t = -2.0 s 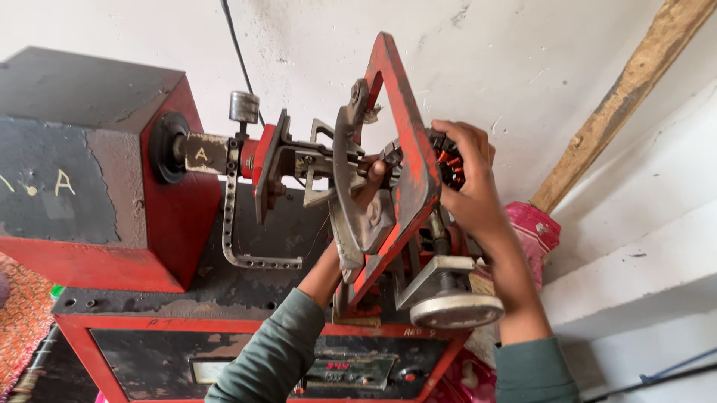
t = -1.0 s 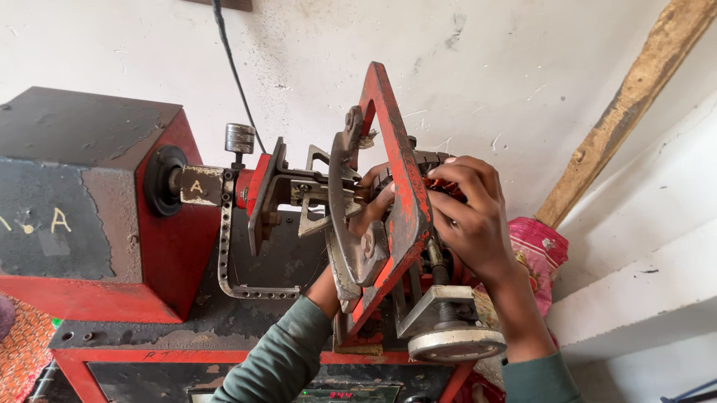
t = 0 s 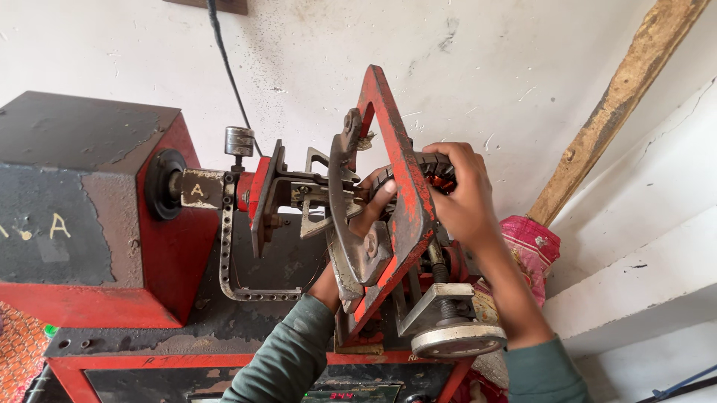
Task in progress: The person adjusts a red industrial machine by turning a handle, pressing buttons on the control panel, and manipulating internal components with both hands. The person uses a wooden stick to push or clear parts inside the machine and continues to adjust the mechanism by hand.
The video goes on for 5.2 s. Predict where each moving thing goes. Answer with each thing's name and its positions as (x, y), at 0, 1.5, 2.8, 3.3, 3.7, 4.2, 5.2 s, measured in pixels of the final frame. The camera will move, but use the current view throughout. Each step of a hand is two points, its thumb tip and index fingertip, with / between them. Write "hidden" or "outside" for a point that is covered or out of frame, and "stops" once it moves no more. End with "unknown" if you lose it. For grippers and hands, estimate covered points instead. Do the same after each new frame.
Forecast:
black stator with copper coils: (429, 174) (432, 179) (428, 182) (389, 215) (380, 214) (405, 197) (402, 194)
left hand: (394, 186)/(408, 176) (402, 200)/(402, 172) (384, 187)/(391, 169) (360, 221)/(354, 206) (355, 251)/(360, 248) (357, 269)/(379, 258) (353, 278)/(352, 298)
right hand: (415, 180)/(427, 153) (417, 177)/(431, 160) (432, 154)/(433, 143) (460, 150)/(444, 142) (453, 162)/(440, 152) (460, 202)/(451, 189) (444, 170)/(439, 137)

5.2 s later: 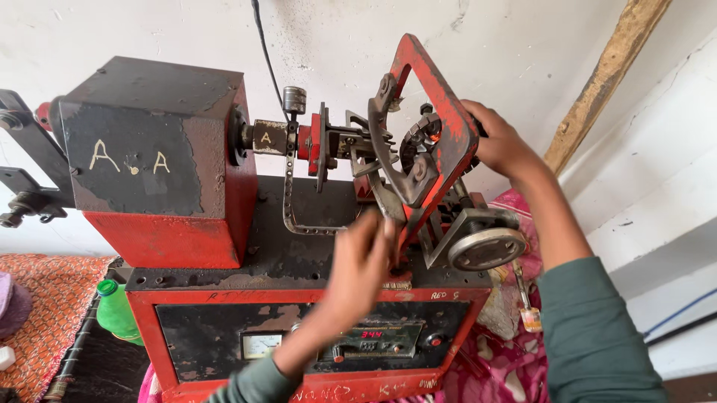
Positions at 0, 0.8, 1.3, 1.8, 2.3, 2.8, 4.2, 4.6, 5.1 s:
black stator with copper coils: (435, 140) (456, 143) stops
metal lever with orange-tipped handle: (524, 293) (524, 293) (524, 293) (537, 283) (592, 233) (581, 225) (570, 194) (563, 182) (590, 224)
left hand: (388, 219)/(385, 239) (375, 189)/(377, 182) (378, 181)/(383, 174) (371, 184)/(379, 180) (366, 177)/(374, 170) (351, 182)/(359, 181) (352, 189)/(356, 175) (355, 189)/(355, 172) (369, 196)/(355, 160)
right hand: (459, 133)/(454, 105) (478, 205)/(490, 192) (488, 272)/(485, 279) (532, 321)/(529, 301) (577, 239)/(581, 244) (576, 234)/(580, 246) (571, 174)/(571, 189) (565, 149)/(572, 157) (588, 218)/(587, 239)

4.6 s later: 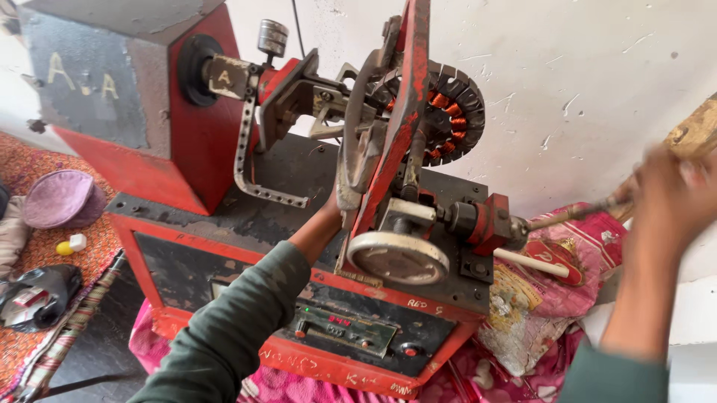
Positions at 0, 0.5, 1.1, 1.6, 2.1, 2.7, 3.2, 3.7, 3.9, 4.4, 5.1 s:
metal lever with orange-tipped handle: (599, 206) (594, 279) (607, 255) (597, 225) (606, 266) (610, 260) (621, 252) (609, 204) (612, 214) (624, 227) (619, 240)
left hand: (372, 164)/(380, 145) (379, 174)/(376, 130) (382, 154)/(375, 130) (384, 154)/(378, 134) (378, 165)/(385, 147) (367, 154)/(361, 131) (350, 151)/(362, 136) (343, 144)/(358, 136) (325, 175)/(322, 164) (496, 333)/(489, 299) (564, 231)/(554, 219)
right hand: (660, 164)/(666, 177) (664, 268)/(652, 296) (666, 222)/(668, 240) (653, 168)/(659, 190) (660, 242)/(660, 263) (650, 225)/(646, 245) (640, 219)/(637, 244) (632, 145)/(632, 156) (635, 144)/(636, 158) (640, 149)/(642, 164) (656, 170)/(657, 184)

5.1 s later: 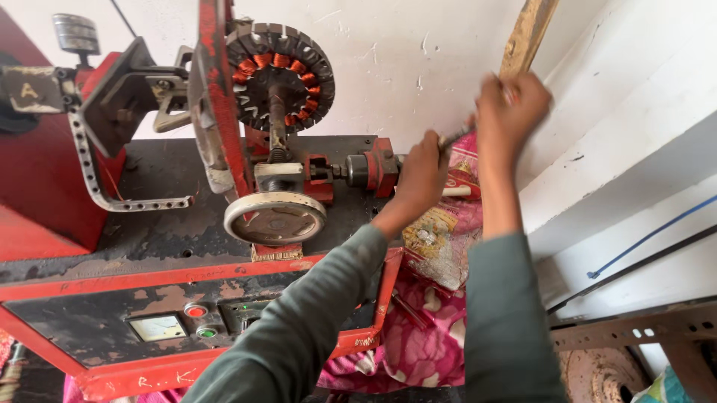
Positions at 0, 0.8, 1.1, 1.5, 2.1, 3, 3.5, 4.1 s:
metal lever with orange-tipped handle: (457, 135) (452, 129) (430, 139) (397, 112) stops
left hand: (446, 152)/(436, 144) (457, 177)/(453, 127) (445, 209)/(446, 172) (240, 237)/(247, 230) (259, 165)/(243, 137) (256, 123)/(257, 104) (250, 116)/(247, 95) (267, 149)/(263, 127)
right hand: (486, 76)/(489, 87) (485, 66)/(493, 80) (471, 84)/(502, 57) (425, 54)/(442, 50) (320, 28)/(309, 17) (261, 41)/(248, 36) (258, 36)/(243, 34) (261, 37)/(246, 30)

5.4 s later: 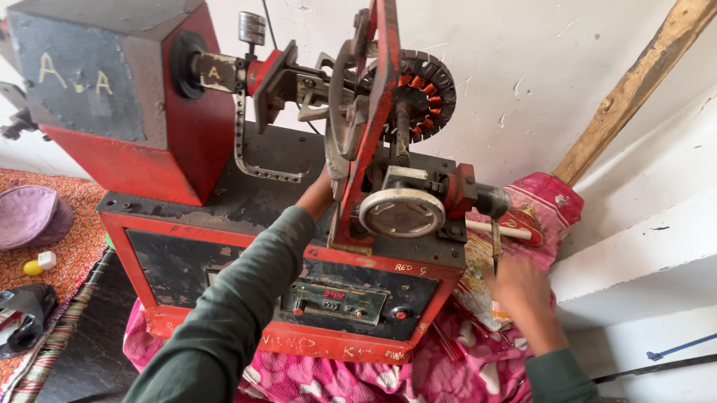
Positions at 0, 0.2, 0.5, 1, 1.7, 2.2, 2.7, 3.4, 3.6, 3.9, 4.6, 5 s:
black stator with copper coils: (409, 98) (409, 98) (397, 79) (414, 90) (402, 92) stops
metal lever with orange-tipped handle: (496, 255) (490, 282) stops
silver handwheel: (402, 214) (402, 214) (402, 214) (402, 214) (405, 211) (417, 208) (425, 206) (410, 196) (411, 199) (413, 209) stops
left hand: (362, 143)/(371, 139) (370, 138)/(375, 132) (373, 143)/(371, 131) (355, 204)/(344, 180) (386, 187)/(390, 182) (429, 175)/(423, 172) (460, 226)/(453, 211) (454, 210)/(431, 196) (456, 208)/(434, 193) (447, 214)/(420, 193) (453, 213)/(420, 196) (448, 210)/(429, 193)
right hand: (481, 264)/(502, 267) (462, 162)/(470, 150) (410, 37)/outside (406, 108)/(406, 58) (430, 166)/(399, 175) (415, 197)/(433, 180) (437, 114)/(425, 138) (415, 113)/(419, 138) (415, 110)/(419, 138) (412, 111)/(411, 140) (412, 116)/(406, 128) (414, 120)/(415, 143)

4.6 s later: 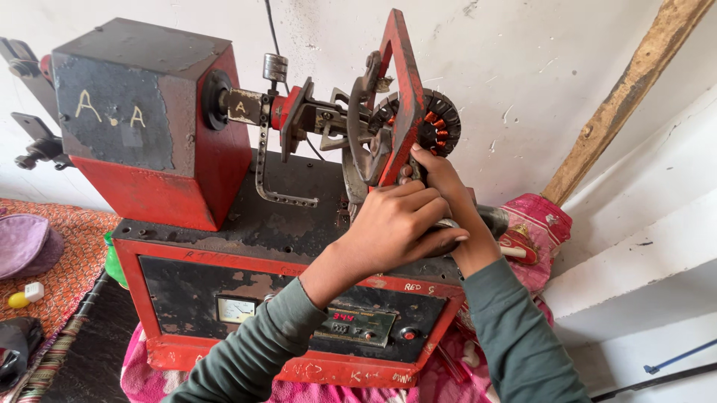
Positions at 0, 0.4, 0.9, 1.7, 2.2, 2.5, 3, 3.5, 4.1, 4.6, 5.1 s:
left hand: (464, 235)/(432, 220) (461, 232)/(441, 216) (487, 161)/(465, 94) (504, 174)/(484, 155) (451, 121)/(474, 107) (442, 75)/(468, 43) (440, 82)/(483, 66) (518, 136)/(527, 59) (501, 68)/(497, 157) (515, 181)/(484, 258) (523, 213)/(489, 279)
right hand: (413, 144)/(407, 155) (416, 148)/(417, 169) (476, 91)/(459, 89) (511, 84)/(475, 91) (478, 115)/(439, 70) (485, 134)/(466, 69) (470, 173)/(484, 88) (577, 124)/(568, 56) (677, 51)/(586, 136) (588, 111)/(541, 181) (576, 120)/(536, 187)

